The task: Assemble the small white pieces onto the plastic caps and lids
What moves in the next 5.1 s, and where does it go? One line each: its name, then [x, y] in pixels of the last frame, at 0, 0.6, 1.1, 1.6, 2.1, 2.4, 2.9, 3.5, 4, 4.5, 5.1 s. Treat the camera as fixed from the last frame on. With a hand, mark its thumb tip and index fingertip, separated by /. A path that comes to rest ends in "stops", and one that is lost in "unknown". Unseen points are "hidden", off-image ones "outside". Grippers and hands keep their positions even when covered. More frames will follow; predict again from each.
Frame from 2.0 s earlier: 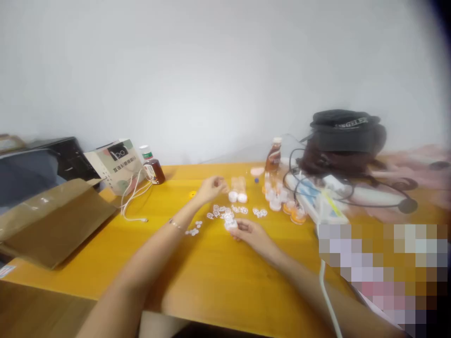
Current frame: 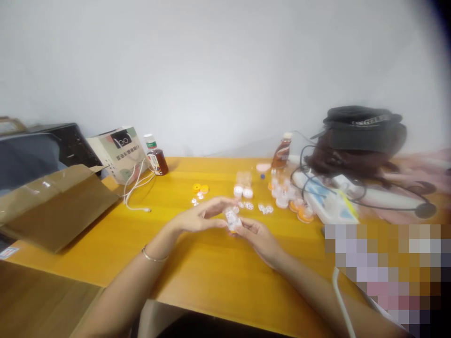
left hand: [228, 222]/[238, 206] [229, 219]/[237, 207] [236, 213]/[223, 220] [230, 220]/[236, 209] [231, 219]/[235, 218] [228, 218]/[233, 217] [231, 214]/[237, 211] [229, 219]/[239, 214] [229, 219]/[233, 219] [229, 218]/[238, 209] [236, 217]/[230, 217]
right hand: [234, 228]/[228, 226] [233, 227]/[226, 217] [235, 230]/[232, 215] [234, 224]/[229, 212] [233, 228]/[227, 221] [234, 227]/[228, 229] [234, 226]/[228, 219] [235, 228]/[228, 227] [233, 231]/[227, 222] [237, 225]/[230, 226] [235, 229]/[229, 214]

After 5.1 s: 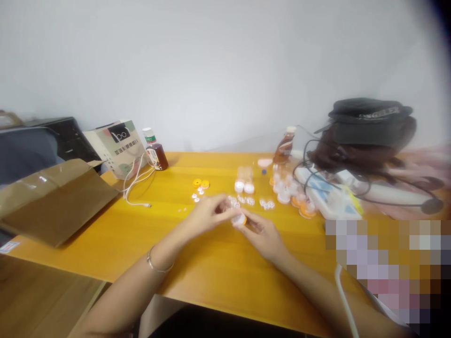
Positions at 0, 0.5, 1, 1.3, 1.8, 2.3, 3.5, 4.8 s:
white plastic assembly with orange base: [239, 220] [237, 215] [237, 215] [238, 214] [239, 215] [240, 212] [244, 216] [281, 198]
left hand: [238, 213]/[231, 212] [231, 210]/[239, 203] [231, 207]/[237, 202] [231, 206]/[238, 199] [234, 205]/[234, 202] [241, 217]/[242, 214] [244, 221]/[245, 204] [193, 194]/[197, 197]
right hand: [236, 224]/[230, 210] [238, 218]/[230, 212] [238, 218]/[231, 213] [237, 218]/[231, 211] [239, 220]/[232, 212] [246, 217]/[252, 212] [245, 224]/[240, 213] [276, 196]/[282, 187]

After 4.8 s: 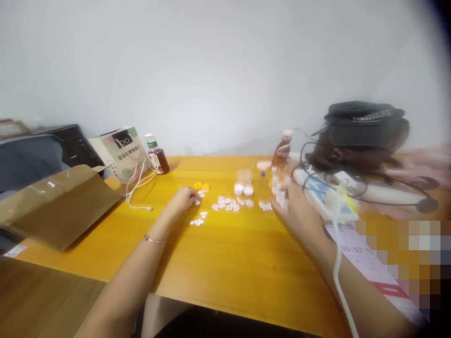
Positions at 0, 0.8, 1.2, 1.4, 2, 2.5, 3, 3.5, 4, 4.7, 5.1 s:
orange plastic lid: [197, 185] [197, 186] [197, 186] [196, 185] [231, 230] [229, 230] [228, 230] [228, 230] [228, 231] [232, 231] [234, 230]
left hand: [194, 197]/[198, 200] [205, 192]/[208, 191] [196, 188]/[197, 188] [194, 185]/[196, 186] [228, 235]/[228, 234] [188, 203]/[189, 205] [182, 212]/[184, 211] [180, 212]/[181, 213] [188, 205]/[189, 206] [231, 227]/[235, 226] [234, 230]/[235, 232]
right hand: [274, 198]/[280, 188] [253, 215]/[252, 212] [250, 217]/[250, 217] [249, 219]/[249, 218] [247, 220]/[247, 221] [238, 231]/[236, 230] [237, 231]/[236, 230] [237, 231]/[235, 230] [237, 231]/[236, 230] [232, 235]/[236, 233] [233, 235]/[237, 232]

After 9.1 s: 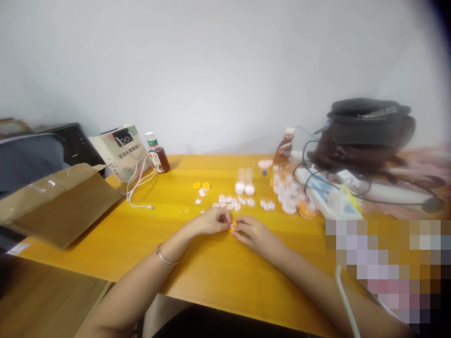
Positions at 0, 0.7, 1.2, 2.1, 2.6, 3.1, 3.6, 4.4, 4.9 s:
orange plastic lid: [233, 226] [236, 225] [239, 216] [240, 218] [238, 218] stops
left hand: [230, 226]/[231, 225] [231, 224]/[232, 226] [236, 216]/[235, 217] [237, 219]/[236, 216] [201, 212]/[203, 211] [204, 213]/[205, 211] [201, 208]/[203, 210] [234, 220]/[236, 220] [233, 221]/[239, 221]
right hand: [235, 231]/[234, 236] [238, 231]/[235, 233] [241, 219]/[240, 211] [240, 219]/[240, 214] [240, 218]/[240, 214] [239, 221]/[238, 215] stops

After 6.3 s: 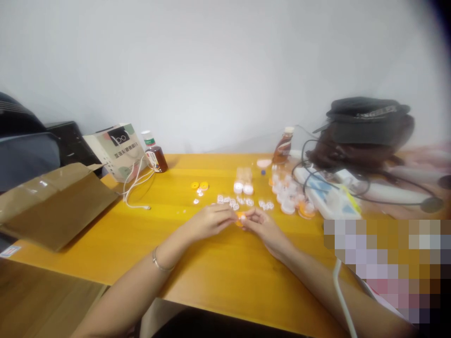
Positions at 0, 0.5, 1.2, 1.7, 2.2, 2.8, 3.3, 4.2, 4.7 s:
right hand: [240, 218]/[244, 217] [242, 217]/[238, 211] [242, 216]/[238, 211] [241, 216]/[240, 213] [243, 216]/[241, 211] [244, 213]/[242, 208] [244, 213]/[239, 209] [244, 213]/[242, 210] [242, 214]/[245, 214]

